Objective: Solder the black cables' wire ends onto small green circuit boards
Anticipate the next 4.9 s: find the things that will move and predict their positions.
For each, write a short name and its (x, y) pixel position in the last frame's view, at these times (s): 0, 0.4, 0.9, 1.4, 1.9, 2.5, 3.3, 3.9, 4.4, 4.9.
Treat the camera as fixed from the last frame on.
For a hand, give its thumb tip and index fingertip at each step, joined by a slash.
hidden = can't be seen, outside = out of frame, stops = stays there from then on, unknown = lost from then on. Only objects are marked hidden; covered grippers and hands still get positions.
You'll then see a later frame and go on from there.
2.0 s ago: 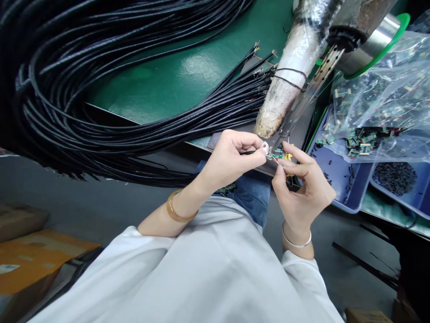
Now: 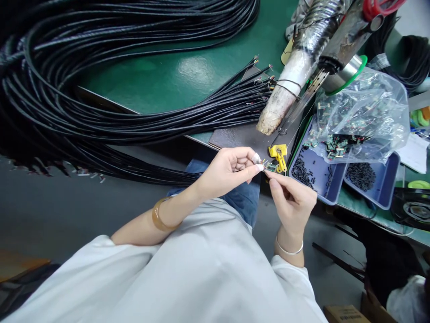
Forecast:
small green circuit board: (271, 165) (272, 164) (275, 155) (275, 151) (273, 153) (272, 154) (271, 161) (269, 162) (269, 162) (273, 153)
black cable with stripped wire ends: (245, 165) (246, 166) (251, 155) (249, 151) (248, 153) (248, 153) (244, 163) (243, 165) (245, 165) (248, 153)
thin silver solder wire: hidden (277, 150) (285, 139) (283, 139) (282, 140) (283, 140) (287, 147) (287, 145) (284, 142) (283, 139)
left hand: (266, 171)/(258, 171) (264, 165)/(259, 168) (268, 151)/(264, 156) (269, 147)/(265, 152) (267, 151)/(263, 154) (266, 151)/(261, 154) (263, 169)/(258, 167) (264, 166)/(256, 165) (264, 163)/(259, 163) (268, 151)/(269, 155)
right hand: (272, 180)/(266, 173) (278, 173)/(282, 172) (272, 164)/(275, 164) (273, 161)/(276, 161) (272, 163)/(275, 163) (271, 166)/(273, 166) (268, 175)/(264, 163) (267, 177)/(263, 165) (275, 167)/(278, 169) (273, 163)/(276, 163)

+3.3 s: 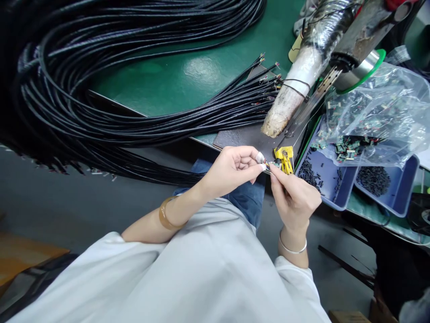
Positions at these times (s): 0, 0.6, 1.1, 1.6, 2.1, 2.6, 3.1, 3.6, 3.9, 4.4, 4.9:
small green circuit board: (276, 165) (275, 166) (274, 166) (278, 157) (278, 155) (280, 155) (278, 156) (279, 175) (272, 174) (277, 164) (277, 160)
black cable with stripped wire ends: (249, 166) (248, 168) (249, 168) (252, 156) (254, 153) (256, 152) (255, 154) (254, 167) (249, 168) (250, 161) (251, 157)
thin silver solder wire: (293, 150) (293, 147) (290, 145) (289, 142) (289, 141) (290, 141) (289, 141) (293, 155) (289, 152) (288, 153) (288, 143)
left hand: (268, 173)/(262, 170) (268, 170)/(260, 169) (269, 167)/(264, 166) (274, 154)/(275, 158) (275, 152)/(271, 159) (275, 151)/(272, 159) (272, 154)/(272, 160) (275, 179)/(268, 174) (273, 178)/(263, 174) (273, 165)/(265, 163) (273, 158)/(268, 166)
right hand: (273, 178)/(269, 166) (272, 181)/(267, 169) (281, 171)/(284, 172) (278, 166)/(282, 167) (278, 163)/(281, 163) (278, 166)/(281, 168) (278, 167)/(280, 168) (288, 172)/(286, 165) (276, 180)/(271, 170) (292, 172)/(297, 169) (279, 166)/(282, 169)

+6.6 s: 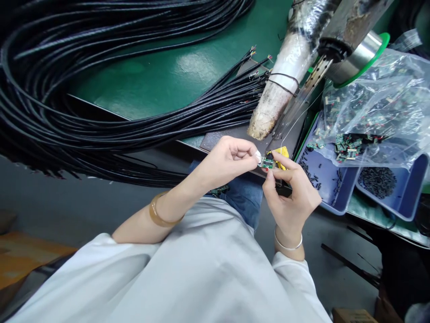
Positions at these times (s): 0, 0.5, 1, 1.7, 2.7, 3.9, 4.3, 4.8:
small green circuit board: (267, 162) (267, 216) (262, 186) (268, 170) (262, 165) (269, 157) (259, 200) hidden
black cable with stripped wire ends: (241, 158) (237, 207) (235, 185) (238, 178) (236, 168) (241, 162) (237, 197) hidden
thin silver solder wire: (282, 144) (329, 164) (315, 145) hidden (264, 172) (301, 165) (333, 168) hidden
left hand: (261, 161)/(253, 169) (248, 221)/(252, 226) (251, 194)/(250, 196) (256, 180)/(259, 180) (255, 173)/(253, 172) (260, 166)/(259, 161) (245, 202)/(245, 205) (197, 139)/(187, 99)
right hand: (268, 173)/(268, 177) (356, 184)/(341, 181) (312, 159)/(314, 162) (266, 180)/(262, 182) (266, 178)/(266, 186) (331, 182)/(359, 176) (373, 193)/(375, 197) (327, 170)/(332, 173)

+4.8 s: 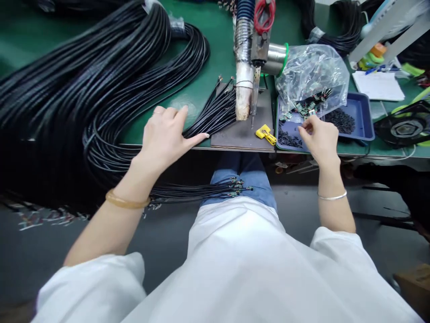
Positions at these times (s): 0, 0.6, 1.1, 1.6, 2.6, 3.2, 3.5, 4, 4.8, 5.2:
small green circuit board: hidden hidden hidden hidden (269, 141) (261, 131) (253, 139) (257, 136) (256, 131) (255, 126)
black cable with stripped wire ends: hidden hidden hidden (213, 105) (241, 145) (244, 150) (240, 151) (240, 150) (238, 139) (237, 135)
bundle of black cables: (181, 141) (155, 128) (166, 149) (180, 143) stops
left hand: (208, 138)/(193, 117) (184, 110)/(175, 117) (215, 128)/(212, 124) (226, 109)/(224, 103) (255, 142)/(250, 143) (257, 147)/(253, 151) (256, 146)/(251, 149) (256, 143)/(253, 145) (256, 131)/(252, 139) (255, 129)/(252, 136)
right hand: (300, 127)/(303, 128) (287, 121)/(288, 121) (291, 127)/(290, 130) (298, 129)/(300, 133) (273, 137)/(277, 141) (266, 135)/(266, 138) (258, 144)/(256, 143) (261, 144)/(258, 143) (260, 142)/(260, 143) (258, 136)/(259, 138)

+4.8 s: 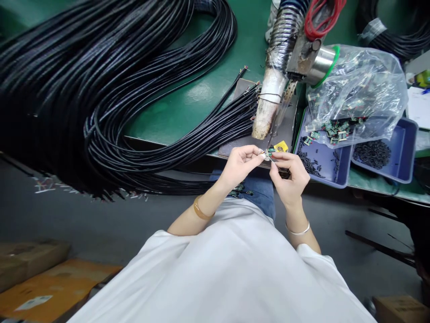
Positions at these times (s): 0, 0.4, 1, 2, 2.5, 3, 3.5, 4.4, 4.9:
small green circuit board: (271, 152) (272, 146) (271, 147) (270, 147) (271, 146) (273, 159) (270, 163) (272, 166) (271, 166)
black cable with stripped wire ends: (249, 159) (249, 153) (248, 154) (249, 154) (250, 156) (252, 164) (243, 168) stops
left hand: (271, 156)/(264, 161) (271, 152)/(265, 156) (270, 151)/(265, 156) (269, 149)/(262, 155) (266, 151)/(264, 157) (267, 164)/(265, 164) (262, 168)/(259, 169) (266, 175)/(264, 175) (265, 170)/(261, 171)
right hand: (272, 164)/(273, 167) (272, 158)/(273, 162) (272, 161)/(272, 164) (271, 158)/(271, 162) (271, 159)/(269, 162) (280, 157)/(282, 160) (286, 162)/(282, 162) (270, 171)/(266, 171) (277, 167)/(274, 161)

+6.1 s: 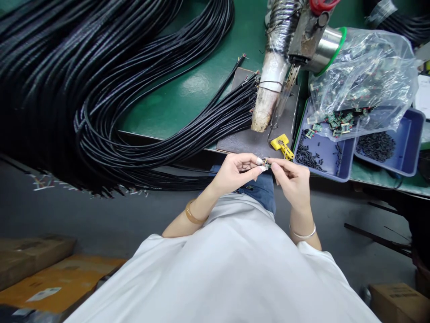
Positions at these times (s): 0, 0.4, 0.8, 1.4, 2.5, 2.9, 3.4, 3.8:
small green circuit board: (267, 162) (270, 156) (270, 160) (271, 147) (271, 144) (272, 142) (269, 151) (266, 158)
black cable with stripped wire ends: (245, 168) (244, 162) (246, 163) (248, 151) (248, 149) (248, 147) (246, 156) (245, 162)
left hand: (266, 170)/(263, 169) (264, 163)/(261, 163) (263, 163)/(261, 164) (265, 148)/(264, 153) (265, 147)/(263, 152) (264, 144)/(264, 149) (265, 153)/(260, 153) (264, 165)/(260, 163)
right hand: (273, 165)/(266, 160) (272, 170)/(266, 163) (281, 162)/(283, 161) (273, 155)/(273, 158) (274, 152)/(272, 154) (275, 151)/(273, 156) (276, 156)/(276, 158) (271, 162)/(264, 155)

